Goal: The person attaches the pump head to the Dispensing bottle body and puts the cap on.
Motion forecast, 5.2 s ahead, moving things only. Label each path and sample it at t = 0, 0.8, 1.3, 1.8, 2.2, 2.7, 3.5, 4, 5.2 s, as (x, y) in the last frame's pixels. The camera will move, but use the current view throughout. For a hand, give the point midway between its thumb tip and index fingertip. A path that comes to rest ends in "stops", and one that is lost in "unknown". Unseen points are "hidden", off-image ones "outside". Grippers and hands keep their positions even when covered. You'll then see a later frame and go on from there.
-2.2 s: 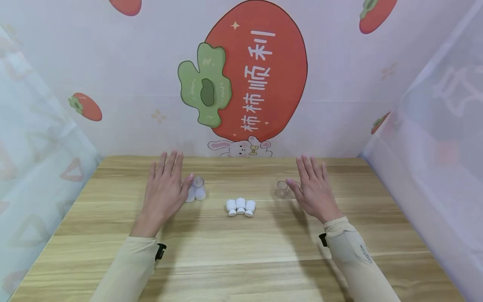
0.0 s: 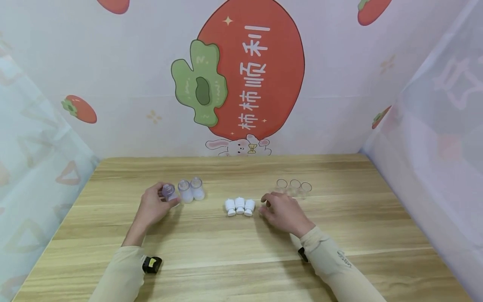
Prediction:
clear dispensing bottle body: (171, 193) (170, 193) (169, 191) (173, 189) (178, 187) (180, 188) (192, 190) (202, 192) (219, 195)
white pump head: (249, 207) (249, 207) (249, 207) (249, 207) (249, 207) (252, 208) (255, 203) (259, 198) (263, 188)
left hand: (170, 194) (169, 197) (169, 194) (171, 190) (177, 189) (178, 189) (190, 193) (201, 196) (219, 198)
right hand: (257, 208) (255, 207) (253, 204) (251, 205) (248, 205) (247, 207) (249, 206) (253, 199) (254, 189)

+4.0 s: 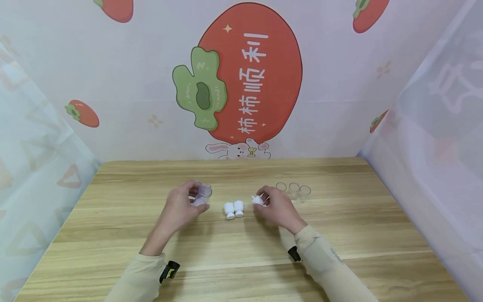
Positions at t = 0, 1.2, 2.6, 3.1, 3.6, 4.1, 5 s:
clear dispensing bottle body: (202, 195) (219, 198) (226, 198) (229, 200) (231, 200) stops
white pump head: (258, 200) (262, 191) (256, 186) (253, 188) (252, 190) (250, 193) (251, 194)
left hand: (201, 199) (218, 201) (224, 203) (228, 202) (230, 203) stops
right hand: (252, 202) (253, 192) (248, 190) (245, 191) (245, 194) stops

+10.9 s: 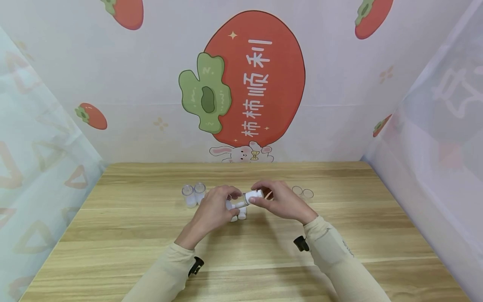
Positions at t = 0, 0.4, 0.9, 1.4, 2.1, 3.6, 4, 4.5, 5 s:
right hand: (246, 199) (247, 200) (246, 199) (247, 202) (259, 197) (275, 193) stops

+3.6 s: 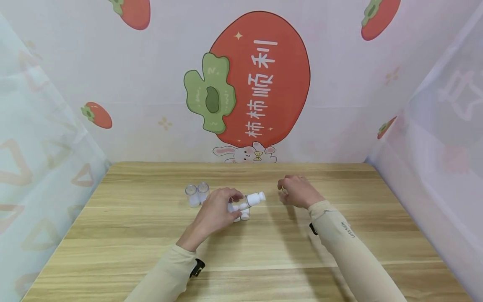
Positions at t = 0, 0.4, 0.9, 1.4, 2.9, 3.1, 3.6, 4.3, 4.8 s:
clear plastic cap: (284, 195) (285, 193) (285, 190) (281, 192) (264, 196) (263, 196) (260, 196) stops
right hand: (278, 194) (279, 192) (279, 189) (279, 191) (260, 197) (259, 197) (258, 197) (256, 197) (259, 192)

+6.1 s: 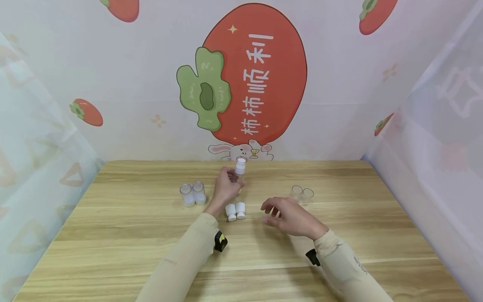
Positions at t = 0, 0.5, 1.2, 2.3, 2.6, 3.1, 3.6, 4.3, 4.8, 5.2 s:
left hand: (237, 177) (234, 179) (234, 179) (209, 170) (193, 170) (185, 184) (184, 193) (182, 192) stops
right hand: (260, 217) (259, 218) (257, 219) (252, 212) (249, 210) (246, 208) (243, 209) (242, 208) (239, 210) (238, 212)

